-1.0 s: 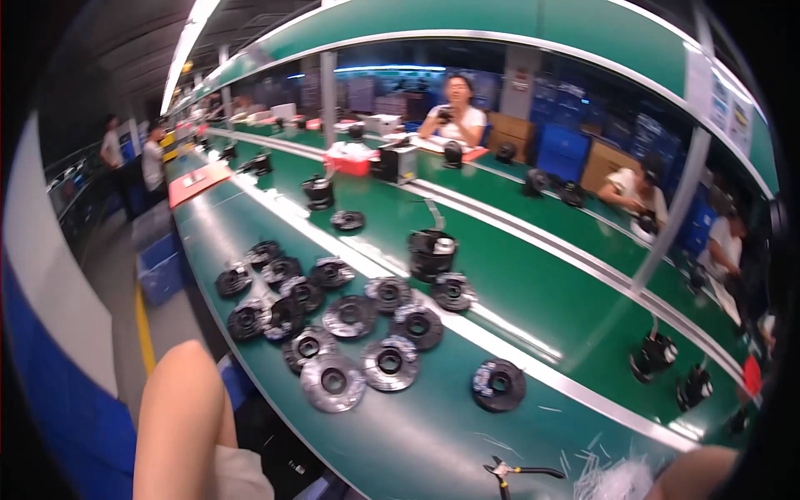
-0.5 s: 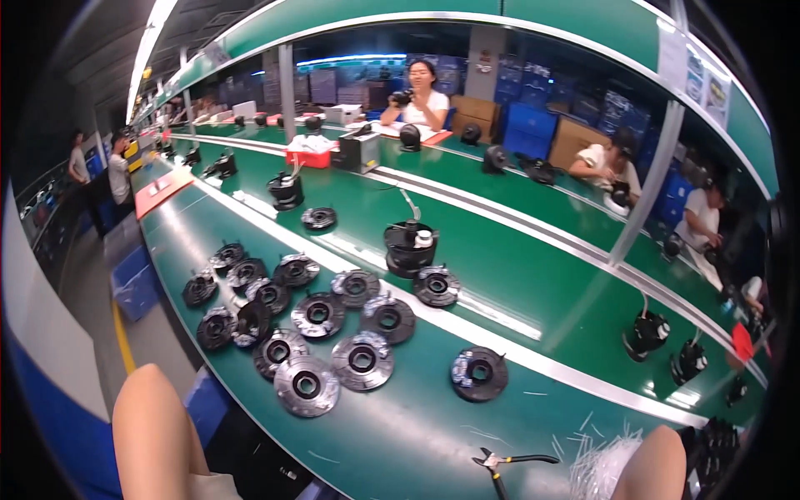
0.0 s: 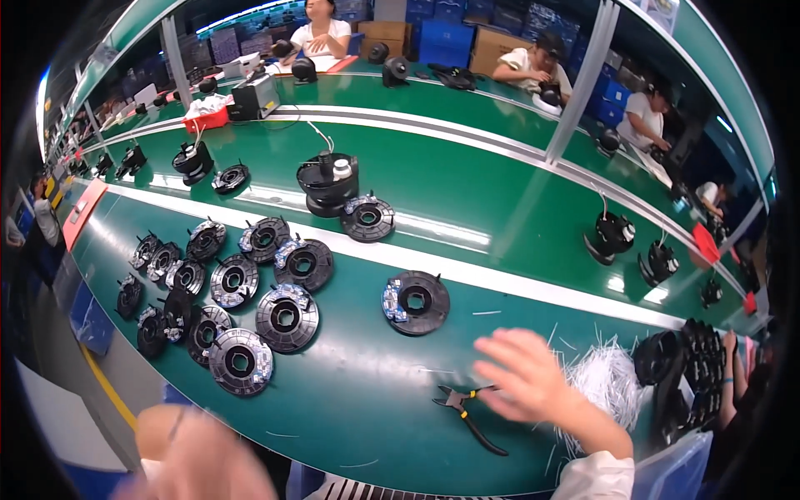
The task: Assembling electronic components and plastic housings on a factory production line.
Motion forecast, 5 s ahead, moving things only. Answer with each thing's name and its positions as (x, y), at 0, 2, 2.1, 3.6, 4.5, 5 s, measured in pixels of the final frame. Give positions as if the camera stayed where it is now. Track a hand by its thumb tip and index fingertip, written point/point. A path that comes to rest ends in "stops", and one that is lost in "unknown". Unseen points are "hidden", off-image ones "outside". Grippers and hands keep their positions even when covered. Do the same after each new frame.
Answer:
black and yellow cutters: (458, 403) (447, 158) (443, 154) (477, 145) (511, 162) (495, 190)
black disc with circuit board: (230, 179) (230, 179) (230, 179) (296, 194) (153, 359) (160, 354)
right hand: (478, 396)/(472, 369) (490, 175)/(473, 142) (482, 163)/(465, 135) (516, 160)/(498, 129) (548, 177)/(526, 139) (534, 195)/(517, 159)

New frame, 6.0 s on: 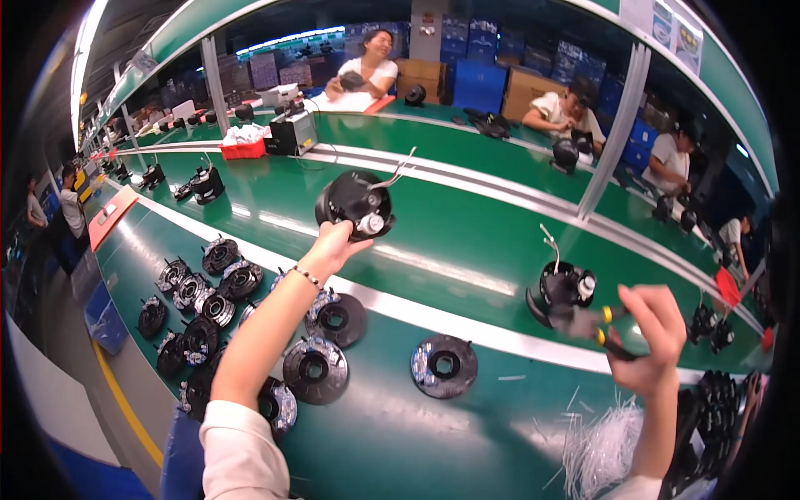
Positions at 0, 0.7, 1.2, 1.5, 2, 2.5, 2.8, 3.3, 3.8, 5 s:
black and yellow cutters: (592, 325) (518, 268) (555, 291) (555, 392) (466, 458) (459, 454) stops
black motor housing with wires: (356, 207) (460, 271) (480, 269) (484, 224) (507, 253) stops
black disc with circuit board: (444, 366) (444, 366) (444, 366) (444, 366) (444, 366) (444, 366) (444, 366) (439, 358) (437, 312) (431, 294)
black plastic ring shell: hidden (676, 417) (676, 417) (676, 417) (676, 417) (673, 413) (679, 416) (535, 355) (516, 358) (489, 308)
left hand: (352, 226)/(358, 219) (431, 306)/(435, 274) (463, 299)/(462, 275) (477, 235)/(484, 235) (527, 317)/(526, 300) unknown
right hand: (620, 333)/(625, 292) (558, 304)/(565, 266) (584, 326)/(588, 302) (578, 423)/(589, 388) (466, 486)/(495, 445) (676, 393)/(683, 397) (686, 397)/(688, 403) (548, 386)/(566, 370) (536, 359)/(542, 356) (495, 302)/(499, 288)

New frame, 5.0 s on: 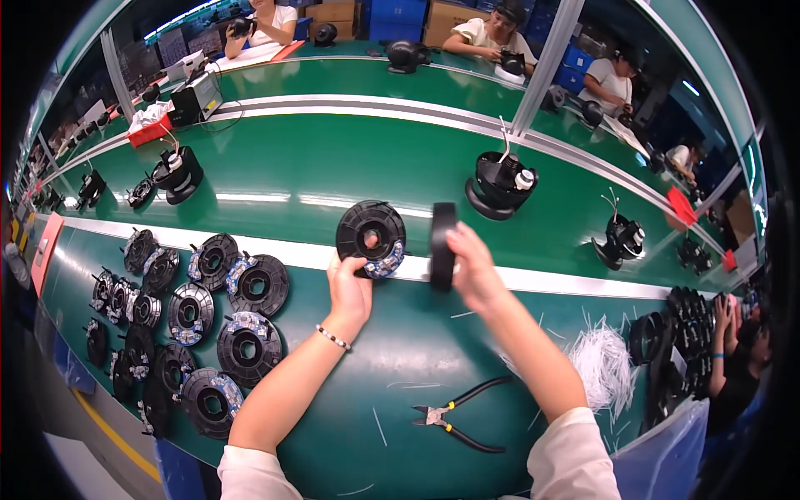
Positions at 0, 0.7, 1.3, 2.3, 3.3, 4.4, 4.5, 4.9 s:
black disc with circuit board: (371, 239) (383, 245) (374, 239) (382, 260) (368, 263) (377, 261) stops
black plastic ring shell: (442, 246) (394, 241) (403, 240) (384, 253) (407, 242) (376, 259) stops
left hand: (369, 257)/(367, 228) (359, 235)/(373, 228) (374, 267)/(383, 236) (342, 233)/(386, 230) (342, 248)/(376, 227) (344, 240)/(379, 233) (346, 240)/(380, 234) (329, 229)/(387, 230)
right hand: (450, 239)/(450, 221) (381, 277)/(416, 211) (395, 246)/(421, 211) (369, 295)/(410, 209) (397, 271)/(408, 208) unknown

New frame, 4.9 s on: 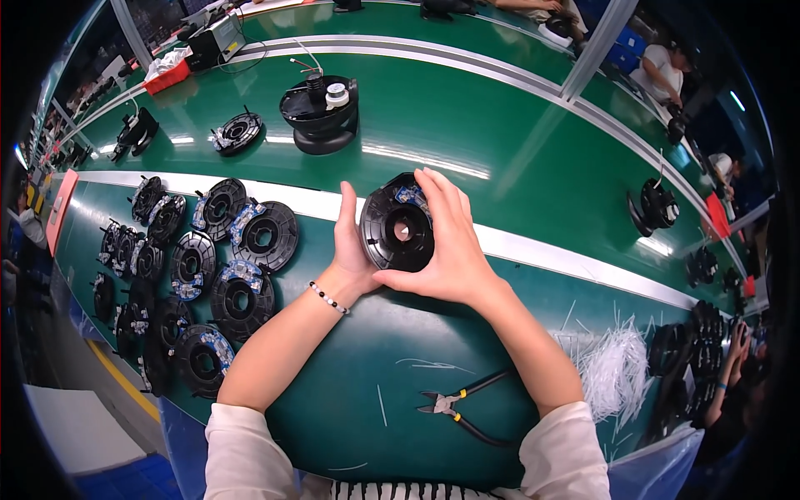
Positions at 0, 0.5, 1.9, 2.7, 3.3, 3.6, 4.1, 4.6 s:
black and yellow cutters: (448, 405) (448, 405) (448, 405) (448, 405) (448, 405) (448, 405) (431, 385) (536, 257)
black disc with circuit board: (401, 229) (398, 236) (429, 214) (434, 218) (567, 183) (546, 189) (576, 194) (576, 194)
black plastic ring shell: (400, 225) (397, 231) (430, 200) (437, 192) (567, 183) (546, 189) (576, 194) (576, 194)
left hand: (343, 180)/(414, 186) (365, 190)/(411, 194) (401, 218)/(414, 159) (415, 230)/(385, 219) (468, 236)/(451, 149) (447, 239)/(429, 155) (423, 219)/(407, 143) (466, 118)/(459, 110)
right hand: (387, 275)/(421, 172) (387, 282)/(415, 183) (450, 237)/(447, 177) (506, 223)/(477, 151) (562, 202)/(556, 174) (542, 208)/(541, 178) (469, 426)/(455, 366) (574, 276)/(568, 243)

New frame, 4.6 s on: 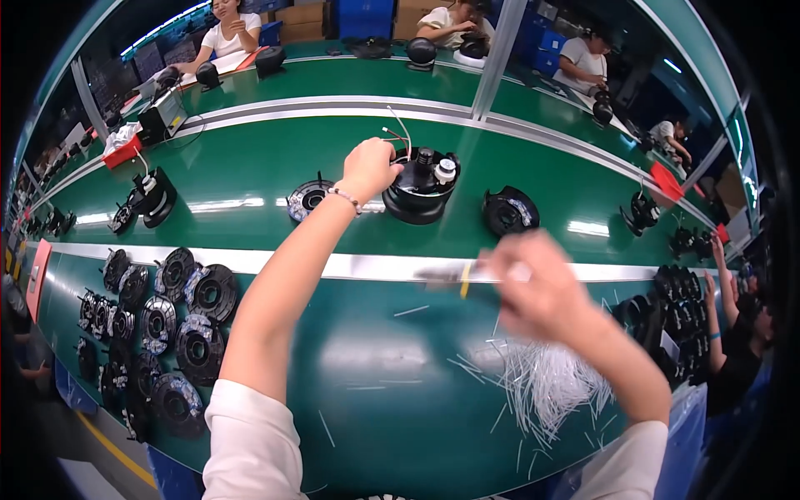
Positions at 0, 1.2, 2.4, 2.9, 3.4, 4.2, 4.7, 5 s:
black and yellow cutters: (458, 276) (491, 133) (360, 172) (331, 155) (352, 166) (395, 237) (390, 391) (365, 424)
black motor housing with wires: (154, 196) (154, 196) (193, 188) (200, 184) (295, 208) (300, 163) (352, 174) (352, 174)
black disc with circuit board: (122, 219) (122, 219) (122, 219) (122, 219) (122, 219) (122, 219) (217, 205) (207, 206)
left hand: (396, 166)/(389, 160) (456, 161)/(449, 164) (197, 180)/(215, 202) (219, 175)/(207, 176) (292, 238)/(296, 196) (304, 167)/(311, 169) (223, 184)/(211, 185) (201, 200)/(188, 188)
right hand: (510, 288)/(491, 258) (528, 143)/(514, 125) (420, 164)/(380, 136) (398, 160)/(356, 118) (415, 175)/(399, 147) (456, 250)/(428, 213) (443, 396)/(406, 362) (411, 438)/(392, 402)

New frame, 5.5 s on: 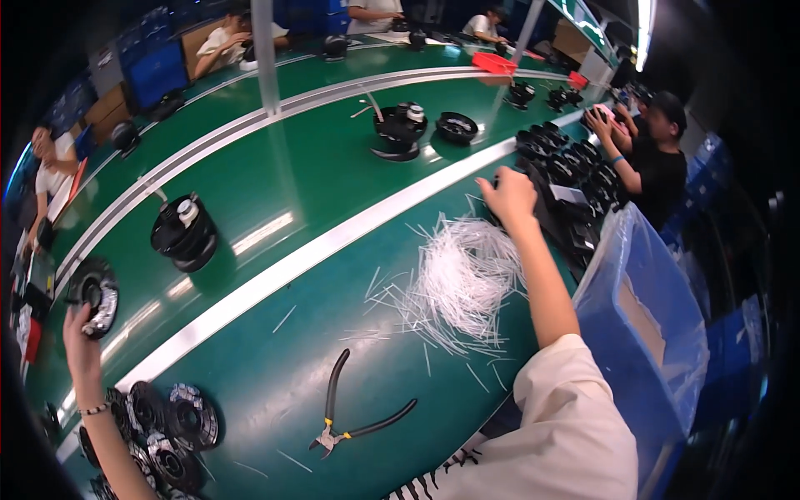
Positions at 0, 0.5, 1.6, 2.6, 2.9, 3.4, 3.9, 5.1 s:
black disc with circuit board: (94, 297) (235, 216) (240, 264) (247, 280) (241, 273) (249, 286) (257, 291) (267, 294)
black plastic ring shell: (504, 200) (510, 202) (273, 319) (198, 300) (206, 284) (200, 293) (194, 319) (203, 324)
left hand: (83, 306)/(83, 295) (193, 243)/(193, 227) (203, 293)/(197, 283) (181, 287)/(213, 269) (216, 293)/(218, 274) (177, 288)/(217, 266) (192, 293)/(213, 273) (196, 298)/(223, 279)
right hand: (482, 183)/(500, 180) (498, 189)/(505, 186) (306, 345)/(272, 270) (226, 328)/(217, 234) (219, 290)/(240, 223) (227, 314)/(223, 223) (240, 348)/(196, 259) (248, 345)/(202, 266)

